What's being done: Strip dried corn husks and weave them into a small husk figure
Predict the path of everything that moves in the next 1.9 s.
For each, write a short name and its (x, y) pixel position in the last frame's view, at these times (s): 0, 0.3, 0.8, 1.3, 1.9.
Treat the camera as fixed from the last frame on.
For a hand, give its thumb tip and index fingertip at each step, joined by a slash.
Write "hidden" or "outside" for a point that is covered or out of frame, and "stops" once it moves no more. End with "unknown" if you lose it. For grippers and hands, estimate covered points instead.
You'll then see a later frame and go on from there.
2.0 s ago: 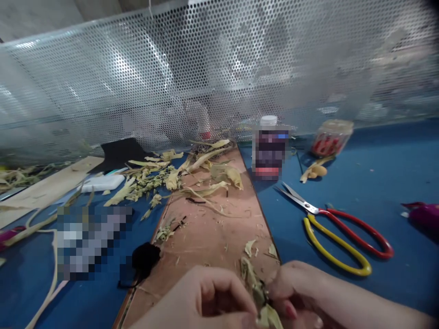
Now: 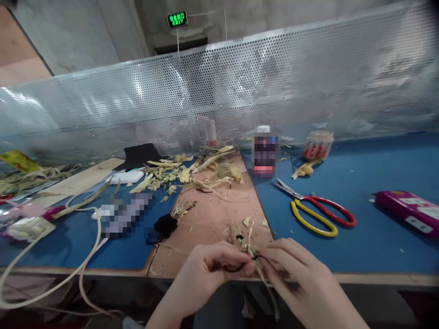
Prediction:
small corn husk figure tied with black thread: (252, 253) (249, 259) (242, 250) (241, 251) (244, 254)
left hand: (246, 276)/(251, 264) (247, 263)/(245, 264) (239, 249)/(238, 244) (245, 261)/(245, 255) (244, 257)/(244, 252)
right hand: (269, 261)/(260, 263) (262, 263)/(254, 266) (255, 259)/(245, 263) (250, 259)/(244, 261) (254, 260)/(246, 262)

